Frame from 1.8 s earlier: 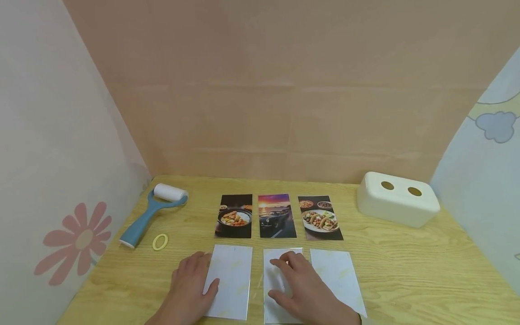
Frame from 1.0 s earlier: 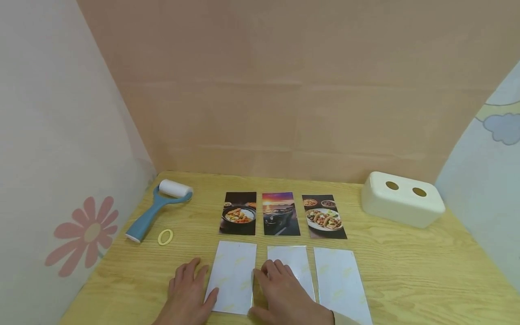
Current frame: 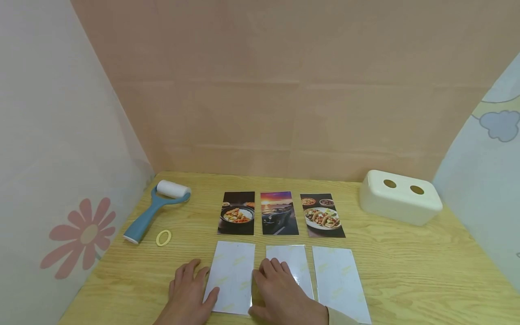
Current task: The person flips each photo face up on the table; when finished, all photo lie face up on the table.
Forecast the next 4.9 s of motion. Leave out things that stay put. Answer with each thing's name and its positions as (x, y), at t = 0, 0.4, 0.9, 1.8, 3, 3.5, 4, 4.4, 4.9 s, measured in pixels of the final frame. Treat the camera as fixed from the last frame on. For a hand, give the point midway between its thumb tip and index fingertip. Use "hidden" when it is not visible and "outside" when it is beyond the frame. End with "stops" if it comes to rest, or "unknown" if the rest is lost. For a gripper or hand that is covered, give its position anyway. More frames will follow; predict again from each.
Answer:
bonsai tree photo: (232, 276) (231, 275) (235, 271) (252, 274) (253, 271) (250, 265) (243, 259) (239, 259) (237, 261)
left hand: (216, 284) (215, 277) (227, 268) (246, 272) (244, 272) (241, 275) (236, 277) (229, 279) (224, 280)
right hand: (254, 303) (253, 302) (247, 289) (253, 275) (271, 255) (270, 254) (266, 258) (262, 259) (259, 262)

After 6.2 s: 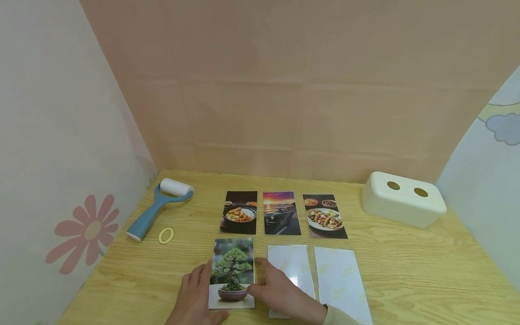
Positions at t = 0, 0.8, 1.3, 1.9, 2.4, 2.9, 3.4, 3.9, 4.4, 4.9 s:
purple wisteria photo: (294, 273) (294, 273) (294, 273) (294, 273) (294, 273) (309, 279) (316, 279) (318, 280) (321, 283) (322, 276)
left hand: (222, 290) (244, 278) (271, 299) (277, 303) (277, 306) (281, 297) (285, 277) (290, 281) (296, 288) (298, 286)
right hand: (254, 276) (267, 261) (300, 276) (314, 297) (315, 298) (313, 299) (305, 286) (304, 278) (308, 268) (318, 257)

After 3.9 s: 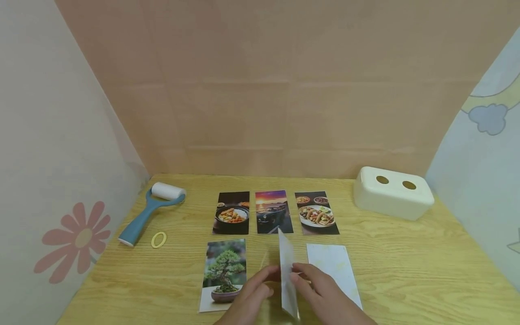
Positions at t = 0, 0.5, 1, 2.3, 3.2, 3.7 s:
purple wisteria photo: (288, 274) (289, 274) (289, 267) (284, 261) (279, 271) (278, 275)
left hand: (282, 279) (288, 286) (290, 284) (272, 281) (269, 291) (268, 298)
right hand: (296, 275) (299, 265) (309, 254) (311, 254) (299, 272) (298, 273)

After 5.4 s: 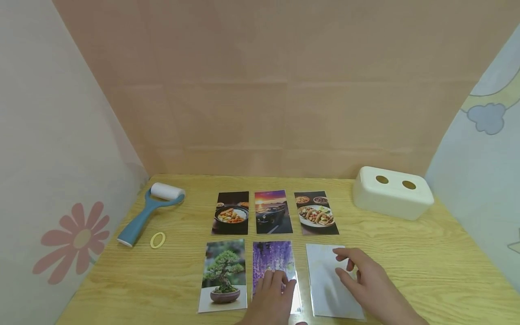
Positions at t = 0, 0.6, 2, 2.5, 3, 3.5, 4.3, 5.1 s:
pink peony photo: (331, 280) (331, 280) (336, 278) (332, 279) (333, 279) (338, 276) (343, 271) (344, 279)
right hand: (340, 264) (360, 284) (358, 287) (355, 287) (356, 288) (351, 286) (354, 275) (353, 273)

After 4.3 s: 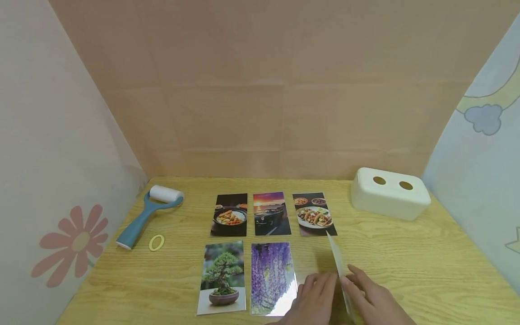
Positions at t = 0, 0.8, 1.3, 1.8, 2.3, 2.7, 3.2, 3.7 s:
pink peony photo: (339, 271) (341, 278) (340, 274) (337, 274) (333, 273) (331, 274) (330, 279) (330, 279)
left hand: (352, 300) (352, 305) (351, 300) (332, 295) (320, 292) (320, 294) (323, 298) (323, 300)
right hand: (352, 276) (351, 274) (357, 271) (366, 270) (363, 270) (358, 270) (352, 275) (350, 275)

